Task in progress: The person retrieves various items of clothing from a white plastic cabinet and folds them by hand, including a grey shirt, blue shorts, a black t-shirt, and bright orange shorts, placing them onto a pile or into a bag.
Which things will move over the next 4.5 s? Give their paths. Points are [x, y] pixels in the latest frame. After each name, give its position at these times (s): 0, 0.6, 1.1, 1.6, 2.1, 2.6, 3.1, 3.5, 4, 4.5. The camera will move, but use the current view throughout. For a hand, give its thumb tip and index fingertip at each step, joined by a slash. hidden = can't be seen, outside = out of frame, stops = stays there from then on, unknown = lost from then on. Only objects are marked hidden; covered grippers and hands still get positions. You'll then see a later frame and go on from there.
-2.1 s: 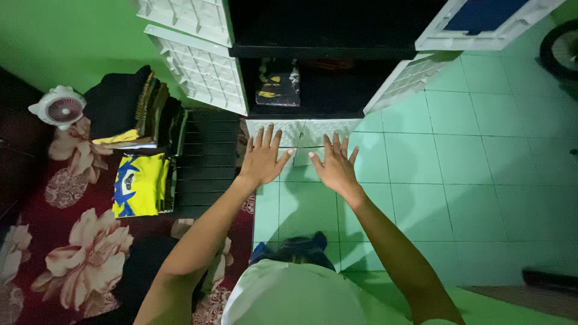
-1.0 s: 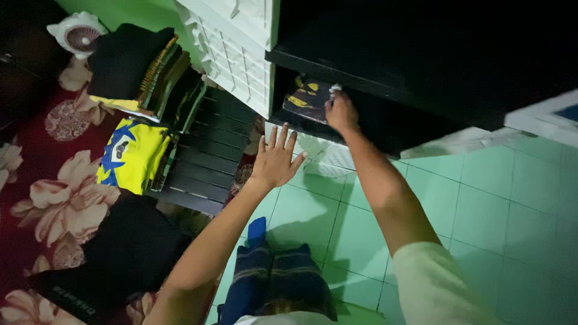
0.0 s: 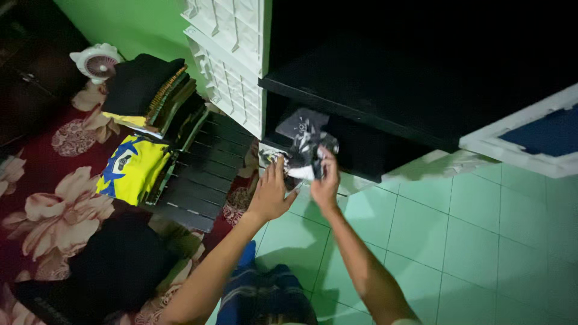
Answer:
black, white and yellow patterned shorts: [305, 153] [242, 260] [158, 299] outside outside [94, 302] [87, 293] stops
left hand: [297, 192]/[278, 157] [223, 280]/[234, 263] outside outside outside outside outside outside/[27, 320] [131, 288]/[122, 268] [236, 265]/[233, 245]
right hand: [315, 165]/[321, 164] [250, 274]/[245, 245] [173, 314]/[175, 301] outside outside [62, 286]/[65, 277] [53, 291]/[52, 283] [71, 313]/[70, 298] [154, 276]/[159, 262] [258, 258]/[265, 245]

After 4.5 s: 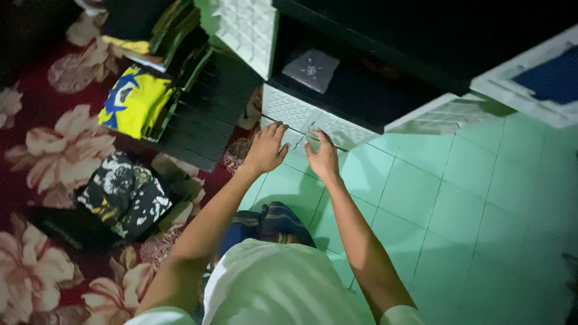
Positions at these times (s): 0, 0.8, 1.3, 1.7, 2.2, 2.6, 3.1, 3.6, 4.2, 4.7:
blue shorts with yellow chevrons: hidden hidden hidden hidden [397, 71] [378, 100] [300, 168] [226, 164] [122, 269] [122, 289]
left hand: [288, 145]/[286, 126] [358, 98]/[358, 80] [369, 89]/[368, 74] [371, 87]/[367, 75] [363, 89]/[359, 66] [367, 96]/[380, 61] [303, 161]/[302, 153] [179, 177]/[153, 171] [76, 307]/[66, 300] outside/[76, 324]
right hand: [306, 142]/[313, 132] [373, 101]/[381, 96] [395, 63]/[404, 58] [408, 51]/[412, 46] [427, 71]/[425, 57] [408, 91]/[393, 90] [345, 121]/[348, 108] [262, 134]/[261, 120] [162, 232]/[161, 220] [154, 251]/[154, 241]

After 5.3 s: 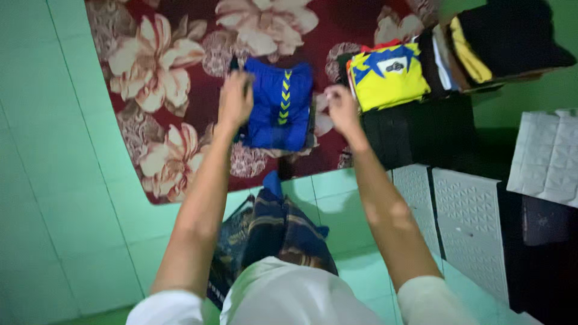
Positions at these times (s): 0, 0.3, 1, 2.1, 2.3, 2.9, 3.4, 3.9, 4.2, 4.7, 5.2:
grey shorts with skull print: [547, 226] [547, 226] [547, 226] [547, 226] [547, 226] outside outside [545, 257] [493, 235] [466, 215] [377, 181]
left hand: [248, 86]/[251, 78] [281, 131]/[284, 125] [443, 203]/[447, 191] [528, 276]/[540, 270] [533, 268]/[549, 262] outside [556, 257]/[557, 246] [570, 232]/[551, 230] [536, 222]/[519, 214] [473, 209]/[477, 201] [346, 167]/[350, 153]
right hand: [329, 95]/[329, 91] [334, 139]/[334, 134] [447, 196]/[452, 187] [516, 298]/[523, 297] [523, 288]/[530, 287] outside outside outside/[569, 236] [522, 242]/[512, 234] [488, 227]/[476, 217] [430, 184]/[422, 179]

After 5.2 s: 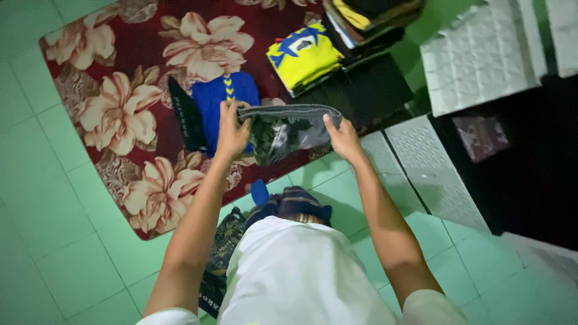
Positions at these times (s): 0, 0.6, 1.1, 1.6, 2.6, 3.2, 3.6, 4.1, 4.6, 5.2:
grey shorts with skull print: [289, 131] [238, 140] [242, 158] [225, 103] stops
left hand: [249, 119]/[244, 104] [178, 152]/[172, 144] [178, 137]/[175, 132] [171, 73]/[166, 68] [327, 133]/[325, 121] [426, 193]/[431, 178] [456, 195]/[469, 181] [507, 179]/[522, 170] [532, 178]/[541, 164] [533, 173]/[538, 161]
right hand: [325, 116]/[326, 118] [255, 140]/[259, 135] [246, 134]/[252, 134] [231, 72]/[230, 69] [337, 139]/[340, 132] [431, 199]/[437, 194] [492, 212]/[505, 211] [520, 196]/[534, 195] outside outside

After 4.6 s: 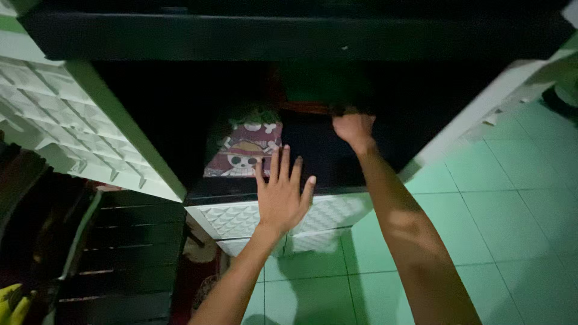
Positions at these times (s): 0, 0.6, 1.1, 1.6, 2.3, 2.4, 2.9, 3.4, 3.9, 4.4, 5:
teal shorts with number 30: [321, 86] [316, 101] [320, 197] outside outside outside outside outside outside stops
left hand: [311, 179]/[297, 156] [305, 175]/[292, 157] [297, 213]/[270, 174] outside unknown
right hand: [338, 114]/[343, 100] [366, 99]/[362, 90] [396, 153]/[349, 153] outside unknown

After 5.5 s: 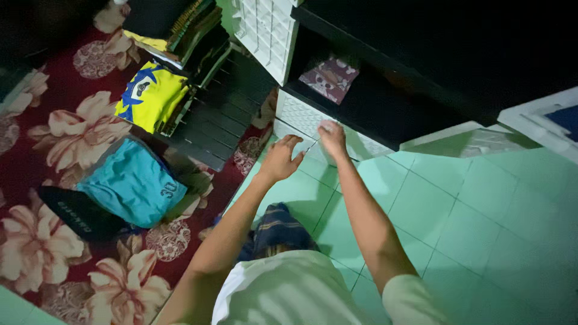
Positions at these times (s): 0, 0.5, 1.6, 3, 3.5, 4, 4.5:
maroon pirate skull print shorts: [330, 79] [325, 75] [254, 169] [116, 246] [128, 259] [61, 218] [61, 218]
left hand: [303, 154]/[301, 141] [285, 149]/[281, 140] [246, 159]/[250, 155] [90, 275]/[81, 269] [82, 290]/[79, 282] [0, 229]/outside [75, 223]/[62, 213]
right hand: [318, 129]/[320, 126] [321, 105]/[325, 97] [273, 151]/[262, 146] [145, 227]/[138, 217] [148, 233]/[149, 225] [55, 172]/[50, 164] [108, 200]/[108, 188]

